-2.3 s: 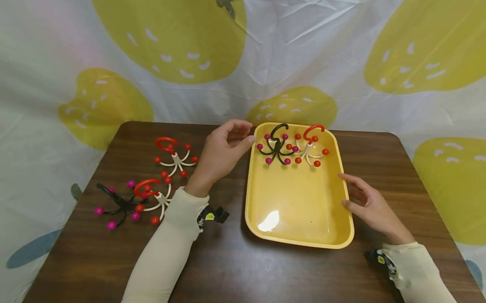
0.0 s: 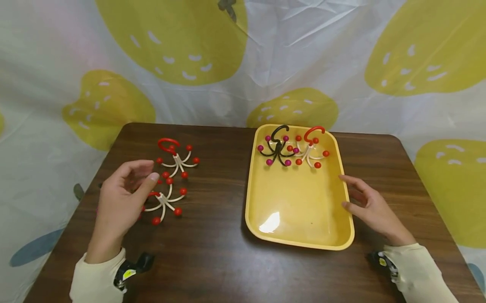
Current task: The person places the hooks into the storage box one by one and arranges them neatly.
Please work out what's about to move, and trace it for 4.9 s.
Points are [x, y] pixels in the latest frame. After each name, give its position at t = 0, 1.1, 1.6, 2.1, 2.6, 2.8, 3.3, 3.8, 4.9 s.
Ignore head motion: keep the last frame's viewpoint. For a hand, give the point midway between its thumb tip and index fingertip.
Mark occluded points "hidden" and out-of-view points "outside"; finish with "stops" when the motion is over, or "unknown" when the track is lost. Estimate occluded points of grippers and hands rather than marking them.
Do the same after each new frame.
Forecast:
white multi-prong hook with red handle and balls: [161, 198] [160, 197] [167, 197] [169, 198] [176, 194] [176, 190] [183, 178] [199, 171] [257, 173]
left hand: [164, 167] [158, 182] [162, 181] [167, 181] [171, 174] [172, 171] [180, 159] [197, 150] [265, 151]

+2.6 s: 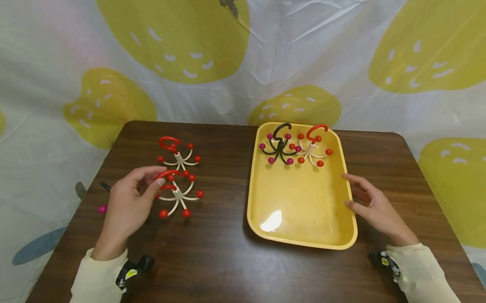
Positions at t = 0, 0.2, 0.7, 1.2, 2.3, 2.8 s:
white multi-prong hook with red handle and balls: [177, 194] [177, 190] [184, 178] [200, 171] [259, 172] [279, 168]
left hand: [173, 173] [173, 170] [182, 158] [198, 148] [268, 150] [287, 147]

